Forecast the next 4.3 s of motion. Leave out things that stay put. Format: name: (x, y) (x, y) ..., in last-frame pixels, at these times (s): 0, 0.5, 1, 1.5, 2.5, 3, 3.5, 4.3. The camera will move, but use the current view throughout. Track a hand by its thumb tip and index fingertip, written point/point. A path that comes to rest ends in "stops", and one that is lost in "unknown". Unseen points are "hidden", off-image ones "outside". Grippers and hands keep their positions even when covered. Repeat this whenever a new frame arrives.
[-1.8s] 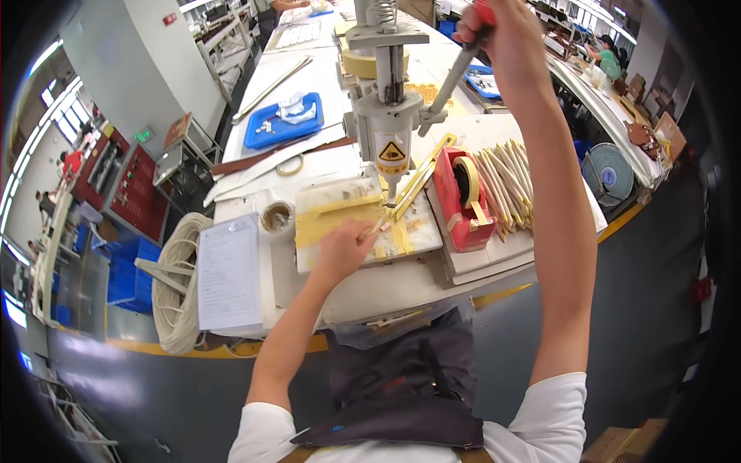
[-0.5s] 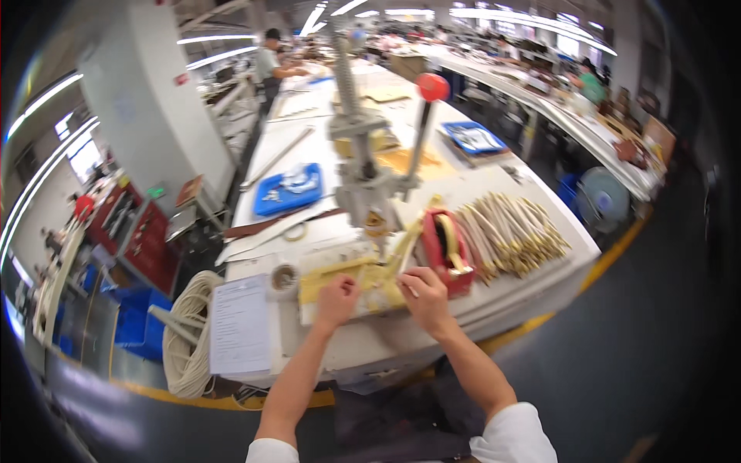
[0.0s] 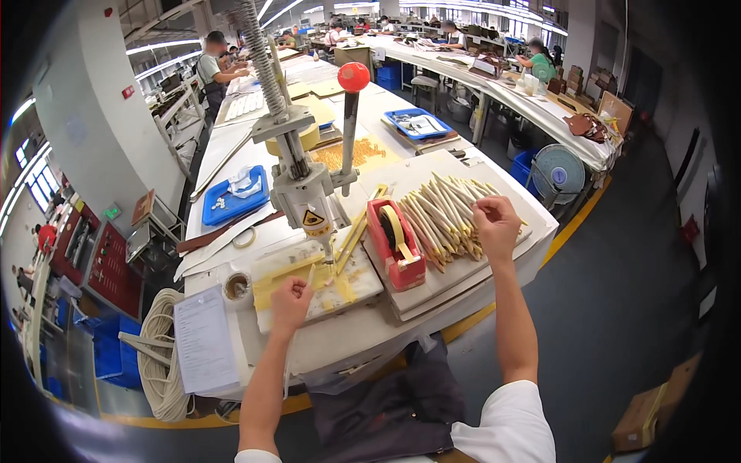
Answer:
long white cord: (307, 285) (307, 287) (302, 294) (316, 374) (268, 316) (270, 312) (270, 316) (261, 340)
short cord piece with taped ends: (475, 206) (456, 220) hidden hidden hidden hidden hidden hidden
left hand: (309, 287)/(305, 287) (309, 287)/(305, 287) (307, 293)/(307, 292) (308, 386)/(307, 378) (258, 326)/(255, 322) (261, 322)/(261, 320) (256, 324)/(255, 322) (260, 347)/(264, 347)
right hand: (477, 206)/(479, 204) (460, 225)/(455, 214) (395, 321)/(391, 310) (344, 359)/(341, 351) (336, 294)/(334, 289) (340, 291)/(339, 287) (337, 295)/(333, 282) (420, 241)/(421, 241)

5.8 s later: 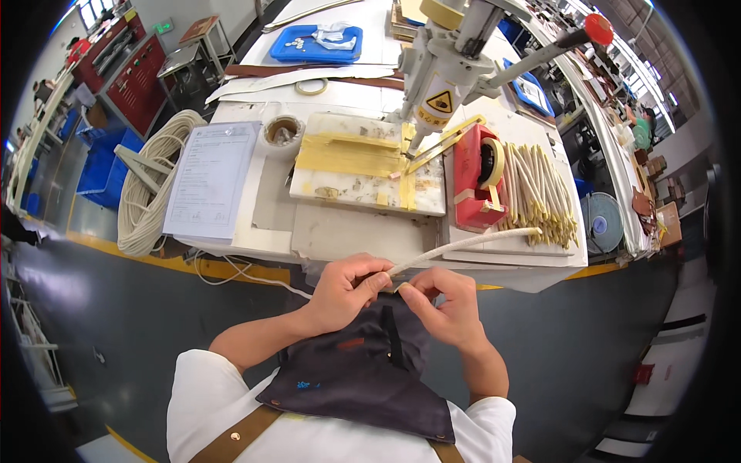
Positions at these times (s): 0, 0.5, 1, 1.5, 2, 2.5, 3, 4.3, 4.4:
long white cord: (390, 272) (388, 277) (385, 293) (401, 309) (402, 321) (389, 304) (393, 320) (361, 287) (354, 273)
strip of yellow masking tape: (396, 288) (392, 280) (393, 292) (408, 306) (409, 314) (401, 307) (401, 318) (369, 281) (368, 266)
left hand: (386, 276)/(393, 270) (386, 284)/(390, 272) (392, 282)/(392, 287) (400, 316)/(399, 309) (400, 327)/(401, 338) (375, 310)/(386, 294) (391, 322)/(389, 330) (357, 292)/(363, 283) (346, 288)/(347, 265)
right hand: (405, 291)/(415, 293) (399, 282)/(410, 286) (404, 297)/(416, 290) (410, 294)/(414, 292) (409, 302)/(431, 248) (405, 321)/(403, 299) (401, 316)/(404, 310) (420, 244)/(405, 246) (422, 227)/(407, 224)

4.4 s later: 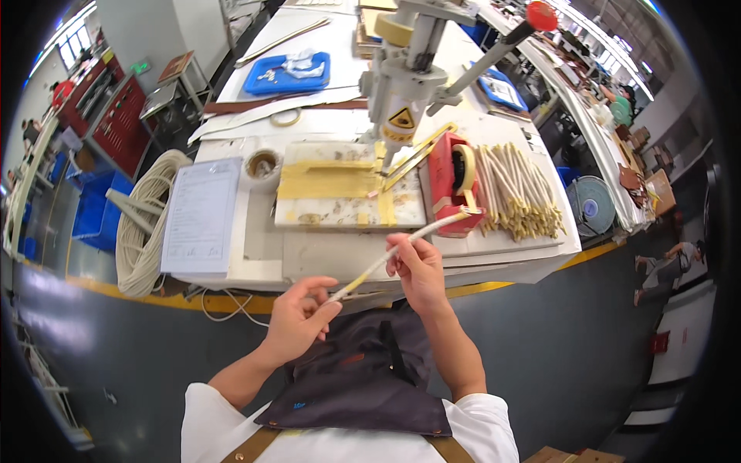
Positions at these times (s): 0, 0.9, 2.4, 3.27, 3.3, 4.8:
long white cord: (343, 292) (357, 198) (369, 198) (367, 195) (367, 194) (342, 186)
strip of yellow masking tape: (355, 284) (376, 191) (379, 193) (380, 189) (379, 188) hidden
left hand: (337, 307)/(336, 285) (344, 209)/(345, 204) (359, 204)/(363, 199) (358, 201)/(362, 196) (358, 201)/(363, 197) (346, 189)/(342, 188)
right hand: (402, 240)/(388, 239) (403, 169)/(413, 157) (405, 171)/(409, 167) (580, 28)/(539, 20) (584, 39)/(548, 35) (392, 187)/(391, 178)

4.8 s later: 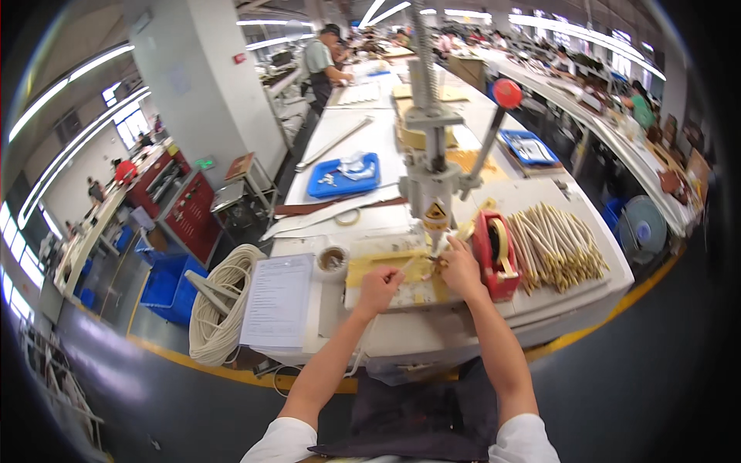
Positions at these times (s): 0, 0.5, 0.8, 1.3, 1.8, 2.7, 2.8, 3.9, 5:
long white cord: (399, 273) (401, 271) (389, 273) (389, 271) (413, 321) (348, 291) (354, 290) (353, 292) (411, 356)
short cord piece with taped ends: (460, 237) (457, 242) (505, 280) (549, 239) hidden hidden hidden hidden hidden
left hand: (403, 275)/(400, 274) (403, 271)/(399, 270) (391, 275)/(391, 275) (393, 273)/(393, 273) (412, 327)/(413, 326) (332, 300)/(330, 294) (336, 301)/(336, 294) (340, 297)/(340, 295) (400, 361)/(405, 368)
right hand: (443, 267)/(441, 260) (448, 270)/(447, 265) (518, 292)/(529, 290) (551, 242)/(552, 238) (438, 325)/(437, 310) (424, 291)/(427, 285) (424, 290)/(427, 285) (426, 290)/(427, 287) (506, 263)/(506, 273)

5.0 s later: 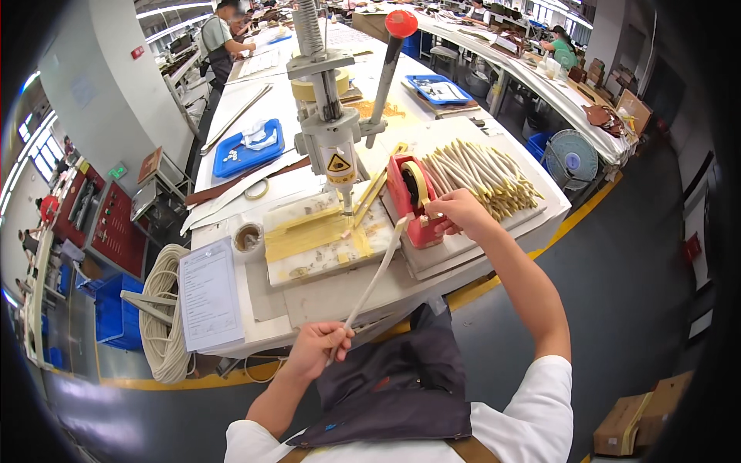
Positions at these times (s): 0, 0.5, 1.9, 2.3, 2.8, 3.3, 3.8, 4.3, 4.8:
long white cord: (351, 321) (359, 316) (372, 319) (376, 332) (390, 337) (395, 349) (383, 334) (394, 347) (380, 335)
strip of yellow masking tape: hidden (437, 224) (376, 320) (380, 330) (395, 332) (398, 342) (394, 334) (399, 343) (385, 331)
left hand: (341, 329)/(349, 334) (353, 322)/(361, 323) (371, 325)/(375, 316) (375, 324)/(381, 327) (393, 342)/(388, 337) (390, 345)/(403, 365) (378, 343)/(375, 325) (391, 349)/(396, 356) (381, 341)/(376, 334)
right hand: (428, 205)/(431, 215) (444, 228)/(437, 235) (380, 317)/(393, 318) (386, 331)/(393, 323) (400, 322)/(393, 318) (393, 332)/(385, 313) (403, 344)/(390, 326) (401, 343)/(398, 337) (397, 339)/(391, 322)

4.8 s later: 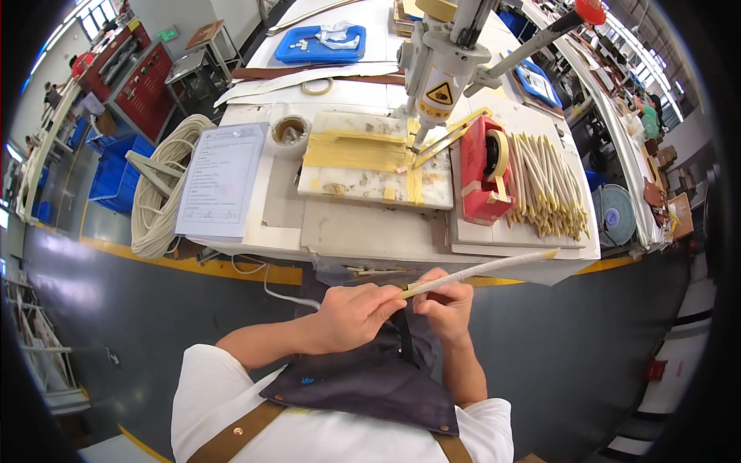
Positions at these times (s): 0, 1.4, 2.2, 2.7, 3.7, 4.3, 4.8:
press lever with red knob: (534, 45) (534, 45) (534, 45) (534, 45) (534, 45) (536, 41) (516, 121)
long white cord: (401, 295) (373, 186) (383, 173) (393, 173) stops
strip of yellow masking tape: (408, 293) (398, 177) (401, 167) (404, 167) (409, 166) stops
left hand: (402, 303)/(400, 293) (361, 197)/(360, 188) (354, 192)/(369, 178) (364, 189)/(380, 176) stops
right hand: (415, 307)/(416, 285) (426, 157)/(436, 152) (429, 148)/(434, 140) (431, 150)/(436, 140) (427, 153)/(432, 140) outside (558, 197)/(536, 199)

